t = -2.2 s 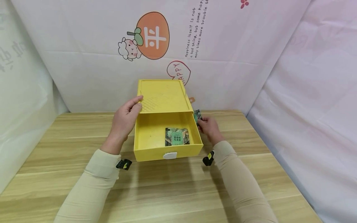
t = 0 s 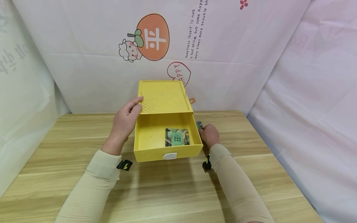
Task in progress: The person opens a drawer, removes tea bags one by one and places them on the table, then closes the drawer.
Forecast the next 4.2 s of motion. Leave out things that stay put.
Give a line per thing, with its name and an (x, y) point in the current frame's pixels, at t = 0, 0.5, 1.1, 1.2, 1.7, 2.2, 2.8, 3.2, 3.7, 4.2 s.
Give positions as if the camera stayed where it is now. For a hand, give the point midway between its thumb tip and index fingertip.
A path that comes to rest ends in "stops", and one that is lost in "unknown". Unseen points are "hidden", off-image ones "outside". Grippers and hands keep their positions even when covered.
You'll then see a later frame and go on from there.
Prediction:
right hand: (205, 134) (207, 133) (206, 133) (206, 133) (206, 133) (206, 126) (207, 116) (206, 110) (206, 104) (205, 102)

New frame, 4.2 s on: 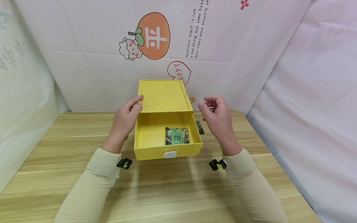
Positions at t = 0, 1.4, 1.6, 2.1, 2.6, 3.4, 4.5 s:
right hand: (205, 102) (182, 135) (182, 137) (182, 138) (182, 139) (185, 140) (184, 136)

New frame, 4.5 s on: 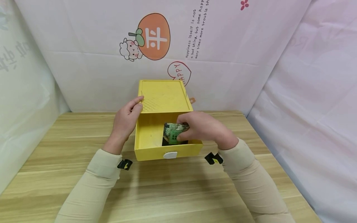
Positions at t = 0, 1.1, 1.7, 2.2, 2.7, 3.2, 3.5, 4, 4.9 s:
green tea bag packet: (175, 134) (179, 117) (191, 102) (204, 97) (210, 97) (210, 102) (210, 105) (210, 112) (210, 123)
right hand: (184, 137) (185, 117) (198, 104) (208, 92) (214, 94) (216, 102) (217, 106) (218, 112) (219, 122)

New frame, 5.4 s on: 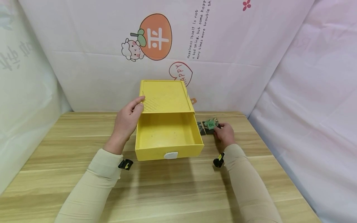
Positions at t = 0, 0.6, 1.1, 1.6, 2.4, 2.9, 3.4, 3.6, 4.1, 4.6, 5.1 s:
right hand: (221, 126) (221, 129) (221, 129) (222, 129) (221, 120) (217, 109) (211, 102) (209, 101) (200, 107) (191, 119) (179, 137)

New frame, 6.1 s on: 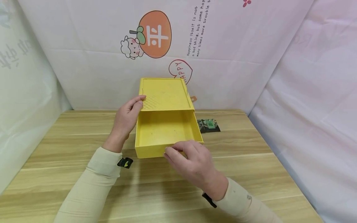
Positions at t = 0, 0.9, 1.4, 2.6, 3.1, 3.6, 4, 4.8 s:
yellow drawer with white handle: (169, 134) (169, 133) (168, 130) (168, 122) (167, 120) stops
right hand: (170, 153) (170, 151) (170, 144) (170, 127) (168, 122) (168, 119) stops

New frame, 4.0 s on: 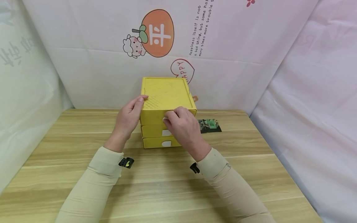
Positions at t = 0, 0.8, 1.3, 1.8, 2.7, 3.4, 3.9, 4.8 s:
yellow drawer with white handle: (166, 131) (166, 131) (166, 131) (167, 131) (167, 131) (167, 134) (168, 136) (168, 140)
right hand: (169, 117) (169, 118) (170, 119) (166, 130) (167, 131) (168, 135) (169, 139) (170, 147)

